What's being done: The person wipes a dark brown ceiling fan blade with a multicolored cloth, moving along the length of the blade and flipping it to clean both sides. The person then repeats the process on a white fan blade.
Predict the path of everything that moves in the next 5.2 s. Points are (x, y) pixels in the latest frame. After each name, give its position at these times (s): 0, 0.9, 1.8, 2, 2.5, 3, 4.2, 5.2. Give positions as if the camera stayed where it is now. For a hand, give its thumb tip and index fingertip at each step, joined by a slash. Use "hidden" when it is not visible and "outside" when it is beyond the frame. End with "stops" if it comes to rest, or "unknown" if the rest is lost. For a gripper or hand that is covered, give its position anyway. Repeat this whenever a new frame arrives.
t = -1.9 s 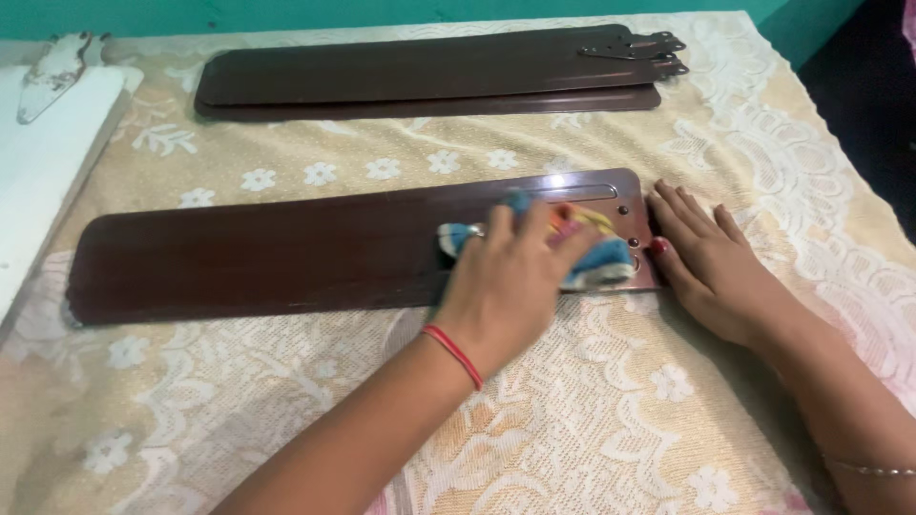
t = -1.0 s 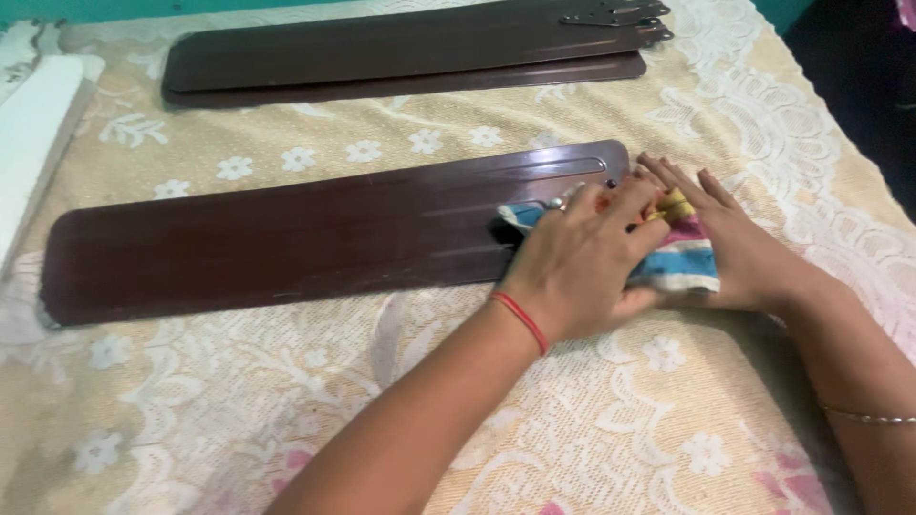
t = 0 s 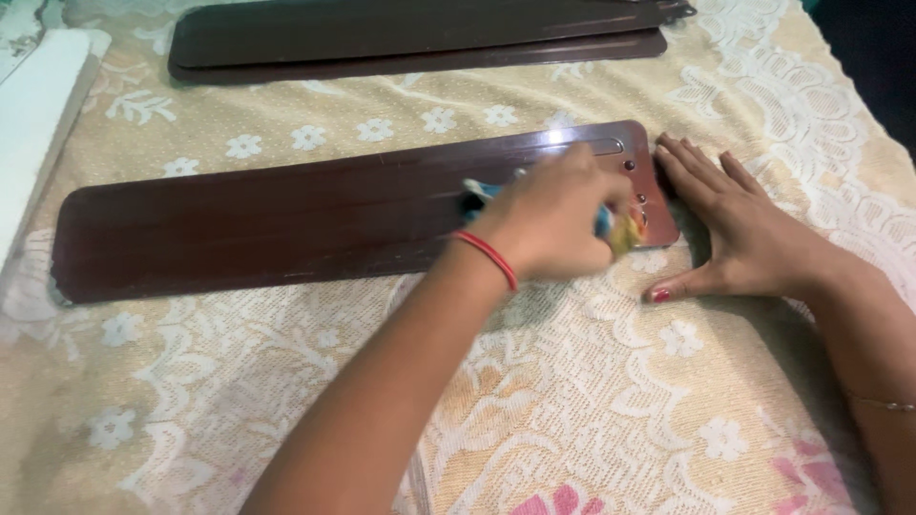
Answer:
multicolored cloth: (580, 215) (531, 192) (605, 193) (565, 175) (564, 159) (600, 173) (499, 155) (663, 179)
left hand: (602, 249)/(613, 221) (554, 189)/(577, 205) (627, 231)/(662, 196) (590, 198)/(622, 174) (598, 182)/(624, 161) (617, 218)/(662, 176) (545, 167)/(548, 141) (689, 216)/(707, 196)
right hand: (650, 310)/(666, 147) (653, 271)/(662, 149) (652, 251)/(658, 154) (647, 259)/(664, 153) (642, 246)/(661, 158) (635, 257)/(652, 169) (644, 257)/(665, 155) (686, 255)/(703, 163)

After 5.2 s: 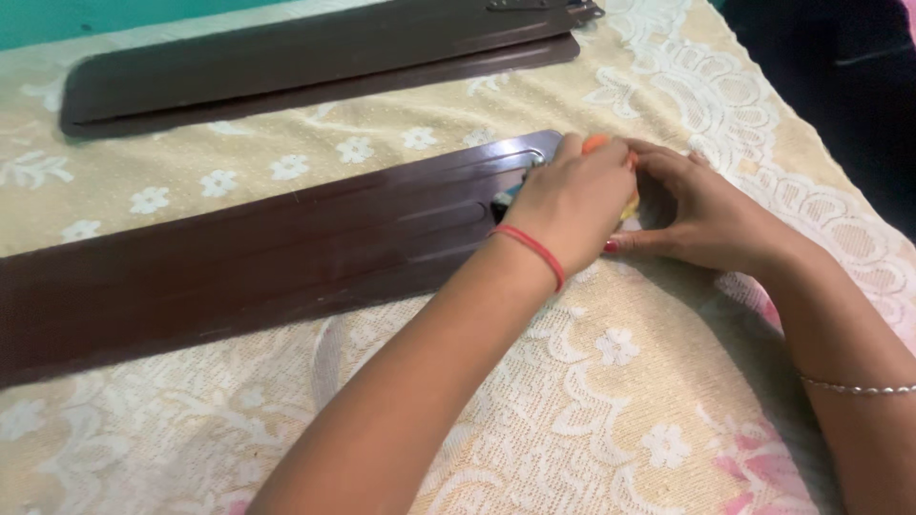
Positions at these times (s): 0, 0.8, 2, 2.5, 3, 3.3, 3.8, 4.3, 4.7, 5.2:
multicolored cloth: (580, 183) (512, 221) (351, 229) (467, 179) (314, 220) (380, 256) (285, 262) (351, 253) (220, 245) (271, 231)
left hand: (608, 217)/(623, 196) (513, 269)/(574, 245) (369, 271)/(400, 210) (505, 195)/(519, 154) (358, 248)/(378, 210) (403, 289)/(443, 262) (309, 299)/(348, 261) (370, 294)/(409, 254) (254, 278)/(278, 231) (301, 269)/(335, 225)
right hand: (611, 256)/(619, 161) (574, 272)/(563, 154) (549, 250)/(558, 160) (550, 247)/(556, 163) (546, 251)/(555, 164) (545, 253)/(554, 167) (545, 250)/(551, 161) (418, 325)/(386, 153) (451, 313)/(410, 151) (465, 301)/(422, 141)

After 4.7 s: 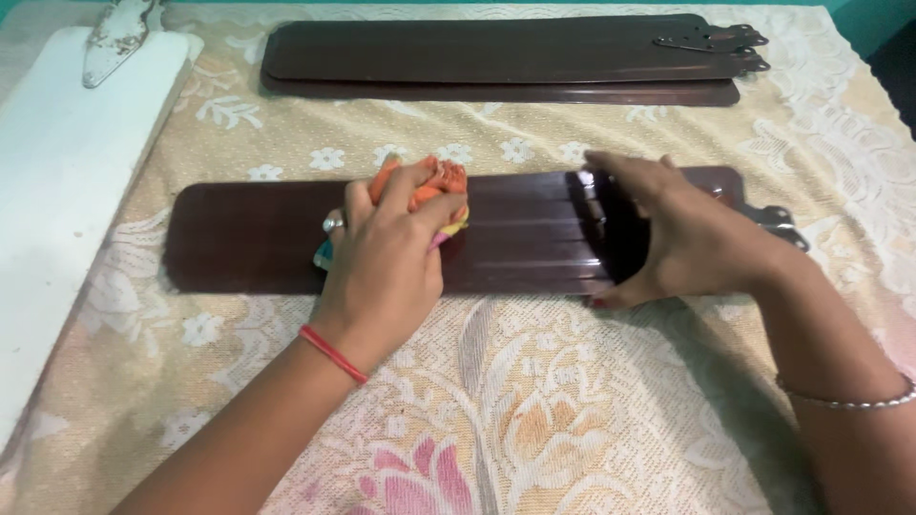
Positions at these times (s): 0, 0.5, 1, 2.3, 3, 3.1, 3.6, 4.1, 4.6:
multicolored cloth: (408, 207) (451, 204) (552, 192) (438, 204) (364, 229) (406, 219) (334, 253) (459, 241) (352, 197)
left hand: (429, 244)/(460, 206) (469, 244)/(507, 211) (580, 225)/(614, 197) (444, 237)/(499, 208) (372, 248)/(427, 236) (402, 253)/(456, 235) (333, 268)/(368, 260) (466, 284)/(515, 245) (380, 222)/(408, 184)
right hand: (603, 316)/(588, 155) (610, 308)/(596, 148) (615, 293)/(624, 137) (526, 299)/(549, 164) (527, 299)/(546, 166) (519, 281)/(541, 164) (503, 293)/(516, 189) stops

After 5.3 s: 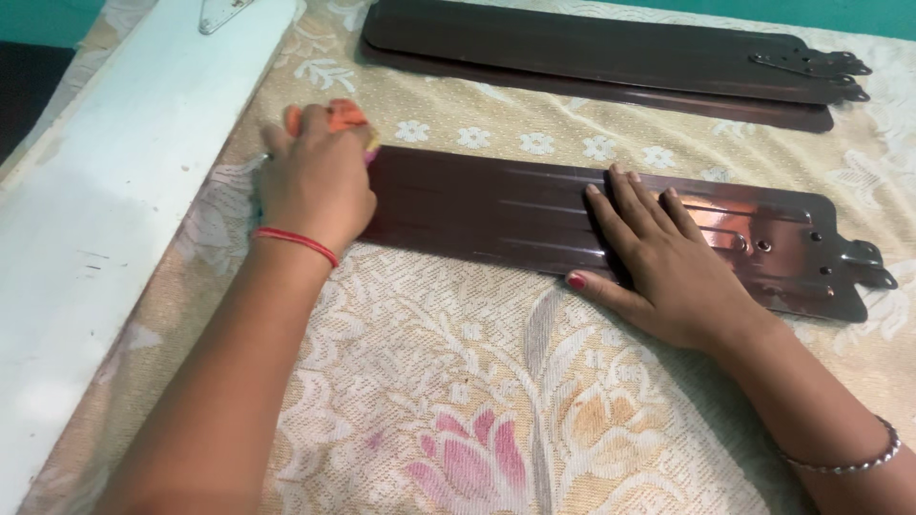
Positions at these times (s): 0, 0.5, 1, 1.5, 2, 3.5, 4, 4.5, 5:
multicolored cloth: (322, 143) (494, 215) (313, 173) (447, 238) (325, 205) (501, 195) (453, 176) (292, 159) (302, 214)
left hand: (351, 191)/(363, 150) (527, 244)/(544, 212) (333, 220)/(351, 167) (447, 283)/(493, 272) (331, 224)/(335, 239) (538, 214)/(551, 191) (502, 202)/(518, 167) (327, 187)/(328, 138) (298, 240)/(302, 203)
right hand: (574, 281)/(597, 186) (576, 285)/(598, 186) (580, 284)/(602, 187) (583, 285)/(604, 185) (582, 284)/(600, 186) (579, 281)/(612, 181) (576, 281)/(610, 180) (576, 286)/(607, 183) (601, 302)/(629, 171)

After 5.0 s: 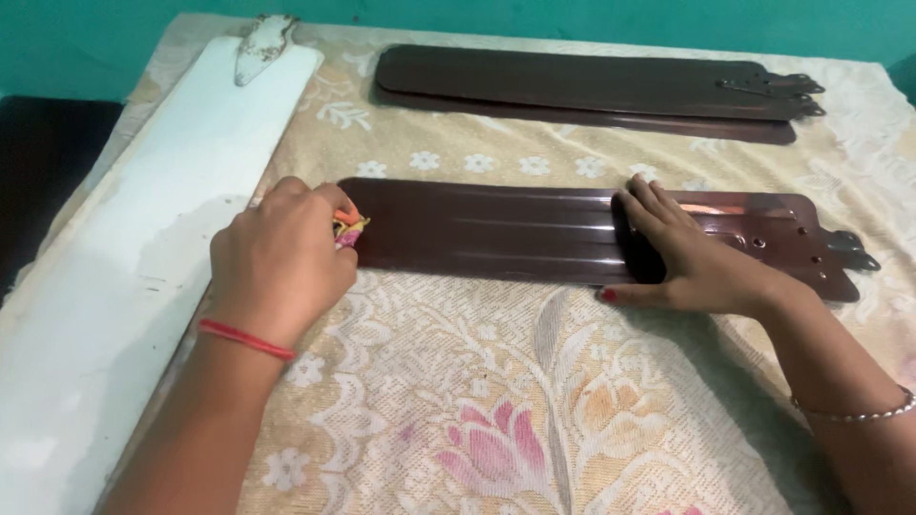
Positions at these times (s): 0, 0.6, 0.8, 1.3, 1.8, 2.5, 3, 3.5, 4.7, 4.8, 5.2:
multicolored cloth: (336, 229) (439, 265) (432, 259) stops
dark brown fan blade: (565, 236) (601, 180) (599, 166) (592, 146) (590, 71) (579, 103) (597, 86) (575, 94) (577, 85) stops
white fan blade: (150, 229) (150, 229) (150, 229) (150, 229) (150, 229) (150, 229) (150, 229) (150, 229) (197, 265) (198, 267) (182, 268)
left hand: (337, 250)/(340, 218) (449, 310)/(448, 267) (479, 243)/(461, 192) (480, 219)/(486, 70) (461, 128)/(469, 19) (478, 144)/(474, 51) (498, 129)/(490, 51) (482, 141)/(469, 46) (262, 220)/(161, 141) (262, 215)/(165, 150) (265, 219)/(153, 145)
right hand: (605, 301)/(624, 185) (652, 269)/(688, 136) (654, 263)/(693, 132) (662, 231)/(669, 81) (677, 143)/(681, 23) (637, 171)/(648, 74) (681, 150)/(685, 60) (645, 164)/(649, 74) (278, 236)/(261, 184) (278, 231)/(265, 192) (263, 206)/(266, 185)

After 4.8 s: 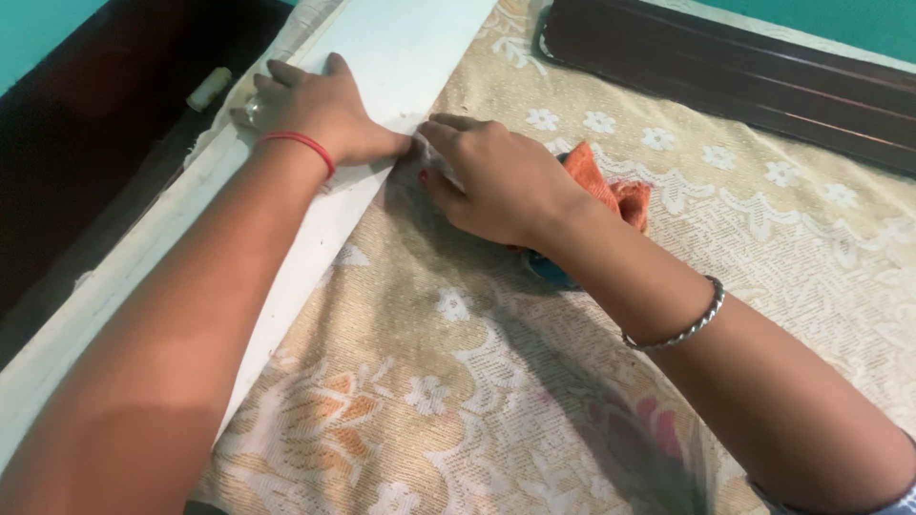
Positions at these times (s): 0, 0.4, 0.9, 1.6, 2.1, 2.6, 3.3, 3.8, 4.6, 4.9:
multicolored cloth: (594, 207) (594, 207) (594, 207) (594, 207) (594, 207) (594, 207) (673, 218) outside (841, 199) (905, 214)
white fan blade: (329, 193) (322, 188) (345, 189) (437, 120) (625, 124) (680, 173) (727, 180) (736, 187) stops
left hand: (404, 155)/(324, 60) (408, 160)/(316, 51) (403, 116)/(357, 75) (580, 4)/(546, 12) (834, 140)/(838, 94) (777, 203)/(784, 163) (625, 252)/(637, 208) (798, 117)/(784, 36) (684, 216)/(742, 165) (725, 235)/(777, 181)
right hand: (435, 179)/(429, 132) (422, 147)/(422, 124) (428, 145)/(431, 134) (603, 127)/(610, 110) (801, 285)/(766, 293) (802, 294)/(838, 252) (795, 302)/(816, 251) (790, 306)/(815, 254) (836, 341)/outside (858, 304)/(908, 223)

